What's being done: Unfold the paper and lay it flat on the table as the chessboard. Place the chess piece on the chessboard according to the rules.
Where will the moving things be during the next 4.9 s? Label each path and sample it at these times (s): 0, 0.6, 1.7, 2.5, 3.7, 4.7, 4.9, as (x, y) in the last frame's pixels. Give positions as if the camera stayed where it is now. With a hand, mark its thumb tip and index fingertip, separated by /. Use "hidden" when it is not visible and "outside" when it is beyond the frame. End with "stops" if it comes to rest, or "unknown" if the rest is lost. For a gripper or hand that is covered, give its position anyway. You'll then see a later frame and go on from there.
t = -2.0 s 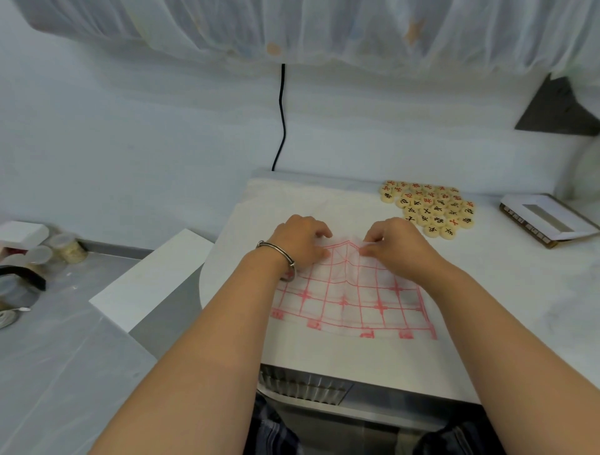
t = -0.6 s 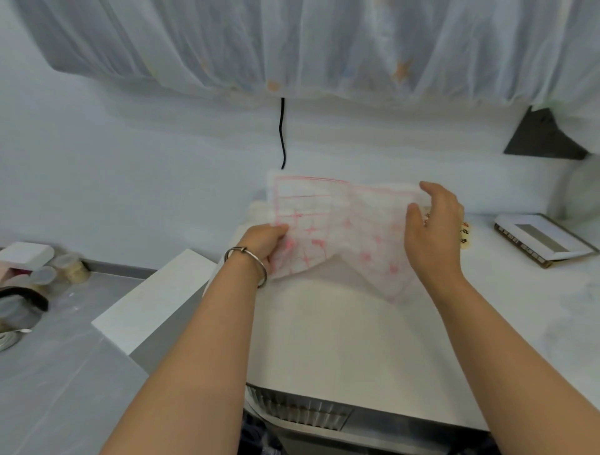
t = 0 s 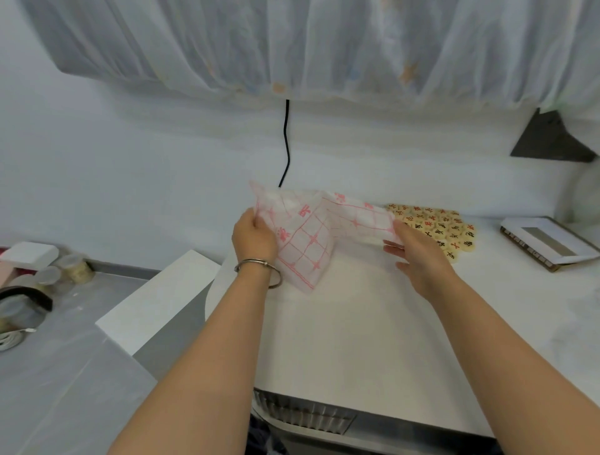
paper chessboard with red grid: (321, 228) (381, 262) (361, 239) (320, 278) (315, 263) (314, 257) (314, 257)
left hand: (254, 220)/(267, 224) (345, 275)/(367, 283) (314, 236)/(321, 247) (310, 279)/(291, 261) (300, 253)/(282, 231) (385, 252)/(373, 225) (396, 252)/(384, 226)
right hand: (394, 219)/(383, 231) (446, 227)/(426, 239) (413, 242)/(403, 240) (349, 306)/(349, 260) (348, 276)/(353, 247) (424, 244)/(429, 232) (426, 247)/(443, 230)

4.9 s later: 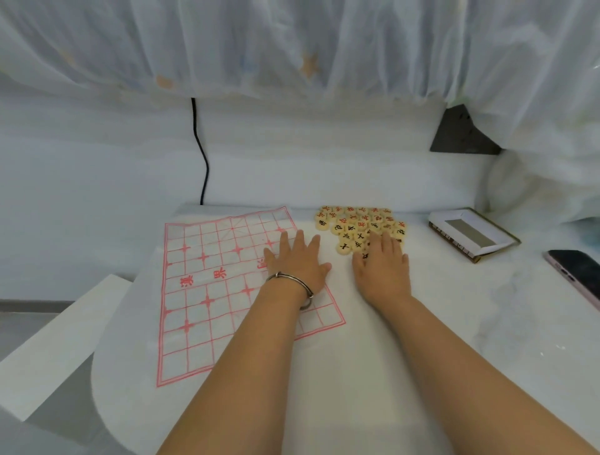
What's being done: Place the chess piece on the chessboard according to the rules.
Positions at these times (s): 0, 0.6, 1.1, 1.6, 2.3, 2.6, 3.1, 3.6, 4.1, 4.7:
round wooden red horse piece: hidden hidden hidden hidden hidden hidden hidden hidden (370, 199) (408, 208)
round wooden red chariot piece: hidden hidden hidden hidden hidden hidden hidden hidden (375, 202) (415, 205)
left hand: (327, 259)/(315, 232) (337, 245)/(320, 212) (347, 243)/(330, 211) (344, 251)/(330, 215) (347, 250)/(339, 216) (339, 230)/(331, 209) (311, 218)/(309, 215) (311, 221)/(315, 226) (311, 227)/(320, 233) (318, 222)/(326, 220)
right hand: (358, 251)/(374, 231) (405, 233)/(413, 208) (403, 227)/(409, 225) (399, 231)/(397, 234) (397, 207)/(396, 202) (384, 205)/(393, 213) (387, 213)/(391, 214) (380, 216)/(391, 216) (370, 194)/(360, 192) (409, 211)/(404, 211)

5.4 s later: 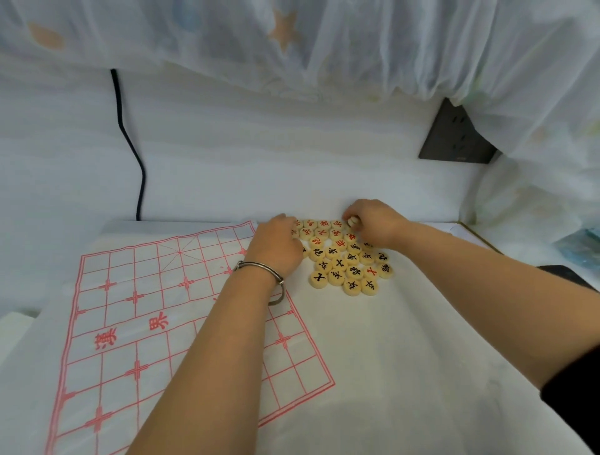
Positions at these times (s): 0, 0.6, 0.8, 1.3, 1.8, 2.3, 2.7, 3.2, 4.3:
round wooden red advisor piece: hidden hidden hidden hidden hidden hidden hidden (336, 235) (329, 212)
round wooden red elephant piece: hidden hidden hidden (316, 221) (342, 210) (353, 207) (348, 218) (341, 231) (334, 209)
round wooden red horse piece: (352, 222) (334, 219) (335, 226) (321, 218) (349, 208) (361, 204) (354, 215) (345, 227) (338, 208)
round wooden red chariot piece: hidden hidden hidden hidden (355, 207) (368, 204) hidden hidden (342, 206)
left hand: (291, 237)/(294, 223) (305, 240)/(308, 239) (296, 239)/(305, 222) (274, 244)/(290, 237) (285, 240)/(301, 234) (292, 234)/(307, 236) (291, 233)/(305, 238) (292, 234)/(304, 244) (293, 238)/(302, 223)
right hand: (363, 228)/(345, 220) (340, 218)/(327, 209) (342, 224)/(326, 219) (328, 220)/(308, 211) (345, 213)/(332, 208) (355, 209)/(345, 199) (343, 249)/(348, 247) (337, 236)/(352, 236) (326, 219)/(321, 212)

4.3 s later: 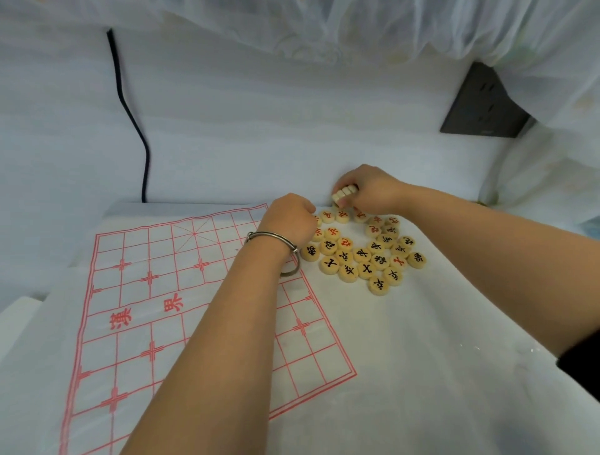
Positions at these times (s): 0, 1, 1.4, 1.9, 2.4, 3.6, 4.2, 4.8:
round wooden red general piece: (337, 198) (396, 218) (388, 223) (343, 277) (241, 397) (256, 427) (223, 450) outside
round wooden red advisor piece: (341, 194) (398, 214) (391, 219) (345, 272) (245, 389) (295, 392) (280, 408) (253, 428)
round wooden red elephant piece: (346, 191) (400, 210) (392, 215) (348, 265) (256, 368) (305, 374) (289, 389) (265, 406)
round wooden red horse piece: (351, 190) (403, 208) (395, 212) (352, 261) (263, 362) (314, 367) (298, 384) (274, 401)
round wooden red chariot piece: (354, 188) hidden hidden hidden hidden (327, 366) (309, 383) (285, 399)
left hand: (304, 221)/(313, 206) (307, 225)/(322, 213) (311, 232)/(324, 211) (256, 299)/(269, 259) outside/(172, 391) outside/(258, 365) outside/(235, 388) outside/(235, 393)
right hand: (337, 202)/(333, 195) (403, 212)/(392, 213) (396, 216)/(389, 218) (340, 241)/(333, 234) (244, 379)/(243, 374) (291, 395)/(292, 372) (275, 417)/(270, 391) (249, 437)/(246, 399)

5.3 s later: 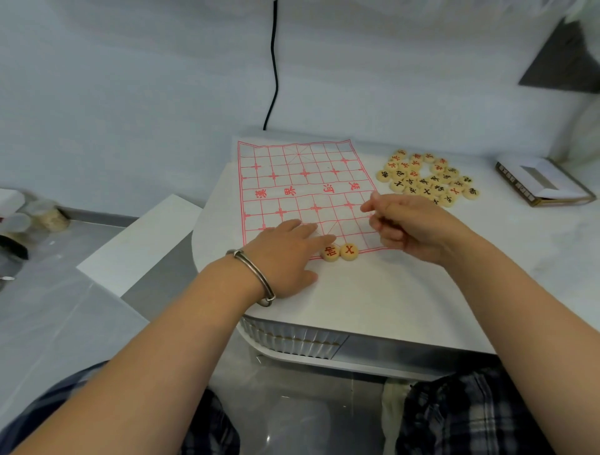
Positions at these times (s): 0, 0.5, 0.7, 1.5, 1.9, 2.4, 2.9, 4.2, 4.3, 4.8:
round wooden red elephant piece: (365, 228) (381, 212) (380, 217) (368, 240) stops
round wooden red horse piece: hidden hidden hidden (388, 224) (391, 221) (408, 219) (389, 229) (386, 240) stops
round wooden red chariot piece: hidden hidden hidden (395, 223) (399, 220) (423, 222) (414, 220) (403, 236) stops
left hand: (319, 269)/(337, 227) (332, 262)/(329, 219) (331, 262)/(328, 219) (353, 241)/(345, 230) (354, 241)/(346, 224) (366, 242)/(370, 223) (367, 240)/(375, 220) (379, 253)/(388, 226) (379, 253)/(388, 226) (388, 240)/(396, 217)
right hand: (366, 196)/(360, 210) (371, 194)/(369, 212) (371, 204)/(364, 213) (366, 239)/(366, 236) (368, 233)/(366, 230) (397, 211)/(391, 210) (387, 234)/(385, 227) (404, 234)/(399, 231) (403, 232)/(400, 232) (417, 218)/(404, 221)

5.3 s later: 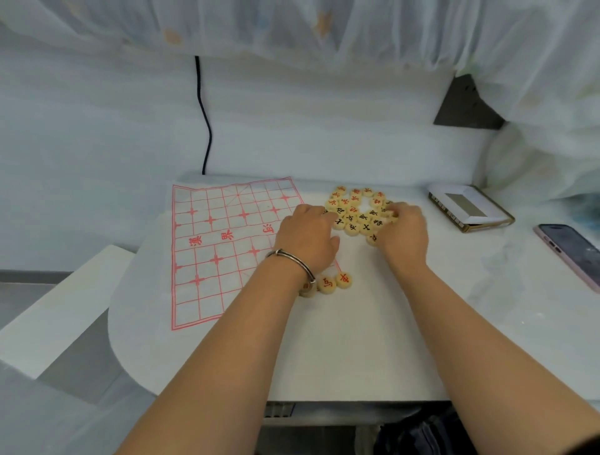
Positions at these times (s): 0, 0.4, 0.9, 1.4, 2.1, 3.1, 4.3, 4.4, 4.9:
small stack of wooden chess pieces: hidden hidden hidden hidden hidden (366, 177) (392, 164) (395, 166) (352, 189)
left hand: (338, 233)/(336, 209) (345, 220)/(342, 200) (336, 218)/(332, 195) (330, 218)/(324, 196) (326, 214)/(320, 190) (320, 213)/(313, 190) (334, 206)/(328, 184) (335, 207)/(329, 185) (330, 208)/(322, 185)
right hand: (395, 229)/(390, 206) (396, 228)/(404, 197) (402, 203)/(386, 195) (379, 193)/(385, 197) (372, 194)/(382, 196) (345, 159)/(352, 169) (394, 161)/(383, 155) (395, 160)/(383, 159) (350, 194)/(350, 191)

